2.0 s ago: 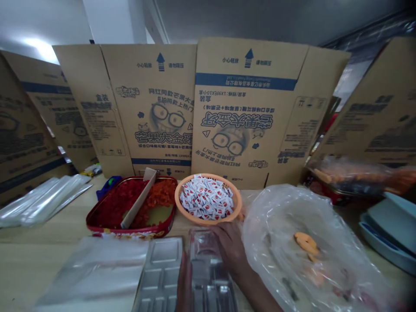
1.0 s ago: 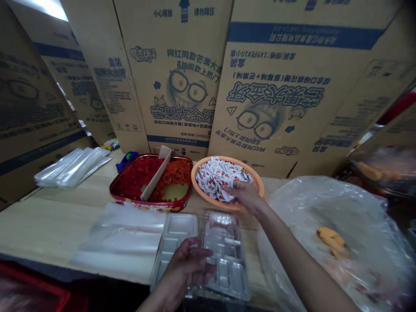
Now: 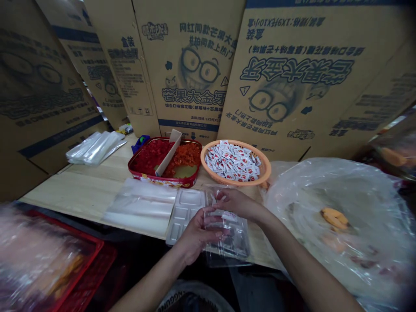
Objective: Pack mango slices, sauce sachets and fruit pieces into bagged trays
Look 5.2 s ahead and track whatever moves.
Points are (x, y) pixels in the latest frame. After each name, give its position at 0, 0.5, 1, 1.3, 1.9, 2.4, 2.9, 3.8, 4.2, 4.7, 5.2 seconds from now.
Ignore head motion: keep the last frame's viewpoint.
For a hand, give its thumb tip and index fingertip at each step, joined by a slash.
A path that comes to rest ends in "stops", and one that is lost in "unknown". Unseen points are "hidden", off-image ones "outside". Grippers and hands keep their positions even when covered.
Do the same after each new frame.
clear plastic compartment tray: (224, 227) (224, 233) (222, 229) (224, 231) (242, 244) (261, 251) (277, 264) (247, 244) (213, 230) (153, 217) (133, 203)
white sauce sachet: (216, 199) (214, 225) (209, 219) (211, 221) (228, 226) (244, 236) (258, 246) (232, 233) (198, 224) (143, 216) (122, 205)
white sauce sachet: hidden (242, 237) (233, 226) (230, 198) (252, 230) (272, 244) (291, 259) (258, 237) (220, 223) (162, 209) (138, 195)
mango slice: hidden hidden hidden hidden (335, 213) (326, 205) (263, 220) (237, 209) (201, 200) (144, 198) (119, 191)
mango slice: hidden hidden hidden hidden hidden hidden (358, 218) (325, 197) (211, 197) (147, 191) (120, 183)
left hand: (223, 235)/(215, 210) (214, 245)/(212, 210) (211, 223)/(211, 212) (212, 223)/(213, 213) (231, 231)/(228, 217) (247, 238)/(243, 220) (259, 248)/(256, 229) (232, 234)/(230, 216) (196, 225)/(197, 208) (137, 218)/(143, 206) (118, 206)/(122, 197)
right hand: (215, 204)/(215, 202) (219, 221)/(225, 230) (224, 206)/(221, 204) (234, 202)/(232, 195) (339, 214)/(335, 212) (334, 203)/(327, 201) (270, 211)/(262, 212) (318, 197)/(323, 191) (213, 197)/(212, 196) (177, 171)/(174, 173) (176, 175)/(173, 175)

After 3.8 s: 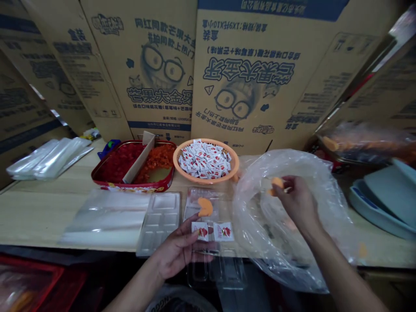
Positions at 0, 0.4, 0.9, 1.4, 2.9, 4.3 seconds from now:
clear plastic compartment tray: (214, 240) (181, 233) (119, 230) (95, 217) (93, 213) (87, 216)
white sauce sachet: (200, 231) (166, 229) (106, 231) (81, 222) (77, 218) (74, 218)
white sauce sachet: (224, 231) (188, 224) (130, 219) (102, 207) (98, 203) (92, 204)
mango slice: (205, 207) (170, 203) (108, 209) (77, 206) (72, 204) (66, 207)
mango slice: (276, 185) (173, 200) (107, 202) (75, 197) (70, 195) (53, 201)
orange fruit pieces: hidden hidden hidden hidden (108, 215) (66, 234)
left hand: (198, 234)/(199, 215) (162, 231)/(167, 212) (98, 234)/(108, 219) (75, 224)/(83, 213) (72, 221)/(77, 211) (67, 221)/(73, 213)
right hand: (273, 185)/(277, 180) (182, 198)/(181, 197) (148, 175)/(146, 177) (150, 180)/(147, 180) (145, 185)/(143, 183) (67, 226)/(65, 228)

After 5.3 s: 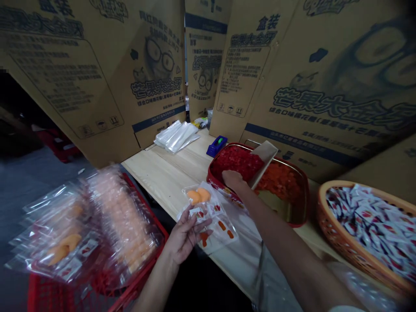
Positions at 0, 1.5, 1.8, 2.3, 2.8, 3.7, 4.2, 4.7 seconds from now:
clear plastic compartment tray: (208, 217) (211, 228) (215, 234) (219, 247) (221, 254) (222, 268) (210, 262) (209, 265)
white sauce sachet: (198, 214) (201, 225) (203, 229) (208, 237) (209, 243) (212, 255) (199, 254) (198, 256)
white sauce sachet: (216, 208) (221, 219) (223, 225) (230, 234) (231, 241) (223, 249) (220, 254) (219, 258)
mango slice: (194, 197) (198, 207) (201, 209) (207, 215) (207, 221) (211, 231) (200, 230) (199, 230)
mango slice: (204, 194) (209, 205) (212, 208) (219, 216) (220, 221) (214, 227) (211, 230) (211, 230)
orange fruit pieces: (221, 229) (223, 243) (233, 251) (241, 264) (241, 273) (239, 286) (221, 293) (222, 298)
red fruit pieces: hidden (209, 250) (216, 258) (222, 269) (223, 279) (210, 288) (203, 293) (202, 296)
clear plastic tray lid: (287, 287) (287, 287) (287, 287) (286, 288) (287, 290) (229, 271) (211, 260) (209, 262)
left hand: (196, 215)/(194, 204) (200, 226)/(201, 215) (201, 231)/(202, 220) (206, 240)/(207, 225) (207, 247)/(206, 231) (201, 244)/(211, 241) (198, 255)/(197, 239) (196, 254)/(196, 241)

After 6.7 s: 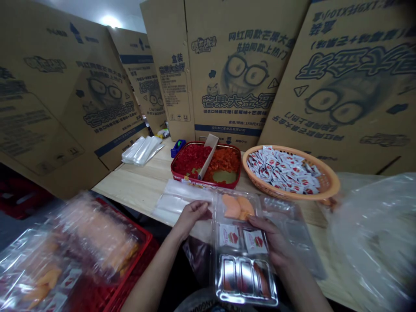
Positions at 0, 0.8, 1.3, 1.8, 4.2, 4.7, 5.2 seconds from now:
clear plastic compartment tray: (242, 244) (256, 176) (253, 193) (243, 207) (16, 304) hidden hidden
white sauce sachet: (230, 236) (251, 168) (244, 184) (233, 194) outside hidden hidden
white sauce sachet: (255, 242) (265, 189) (264, 202) (256, 209) (44, 303) hidden hidden
mango slice: (231, 206) (275, 161) (265, 173) (248, 176) outside hidden hidden
mango slice: (246, 208) (288, 172) (281, 179) (264, 181) (24, 297) hidden hidden
orange fruit pieces: (260, 280) (244, 201) (249, 218) (248, 229) hidden hidden hidden
red fruit pieces: (235, 276) (235, 190) (234, 206) (230, 222) hidden hidden hidden
clear plastic tray lid: (242, 243) (256, 176) (253, 192) (243, 205) (15, 303) hidden hidden
clear plastic packaging bag: (205, 238) (243, 236) (243, 236) (247, 247) (1, 311) hidden hidden
clear plastic compartment tray: hidden hidden hidden hidden hidden (286, 235) (284, 244)
left hand: (207, 205)/(208, 204) (218, 228)/(209, 225) (209, 218)/(205, 223) (220, 230)/(218, 227) outside unknown
right hand: (245, 219)/(241, 216) (279, 173)/(279, 168) (273, 186)/(274, 179) (260, 190)/(259, 181) unknown

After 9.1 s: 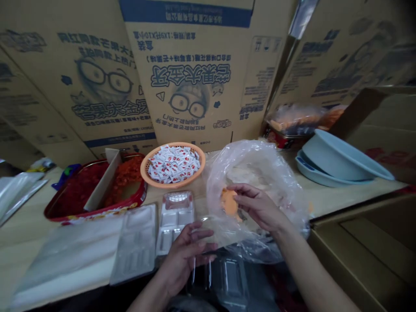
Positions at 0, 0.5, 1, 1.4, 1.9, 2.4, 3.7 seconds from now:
clear plastic compartment tray: (218, 260) (197, 266) (189, 251) (184, 252) (164, 247) (129, 254) (49, 266)
mango slice: (229, 202) (194, 225) (188, 217) (181, 217) (152, 216) (115, 226) (27, 255)
mango slice: hidden (218, 192) (225, 191) (234, 181) (164, 213) (129, 220) (35, 245)
left hand: (205, 243)/(202, 225) (188, 249)/(187, 218) (178, 248)/(176, 222) (171, 249)/(170, 221) (147, 252)/(144, 222) (111, 260)/(115, 229) (27, 280)/(28, 262)
right hand: (232, 196)/(227, 188) (208, 230)/(184, 227) (226, 188)/(224, 187) (234, 179)/(233, 177) (168, 204)/(170, 200) (137, 211)/(133, 213) (120, 196)/(118, 199)

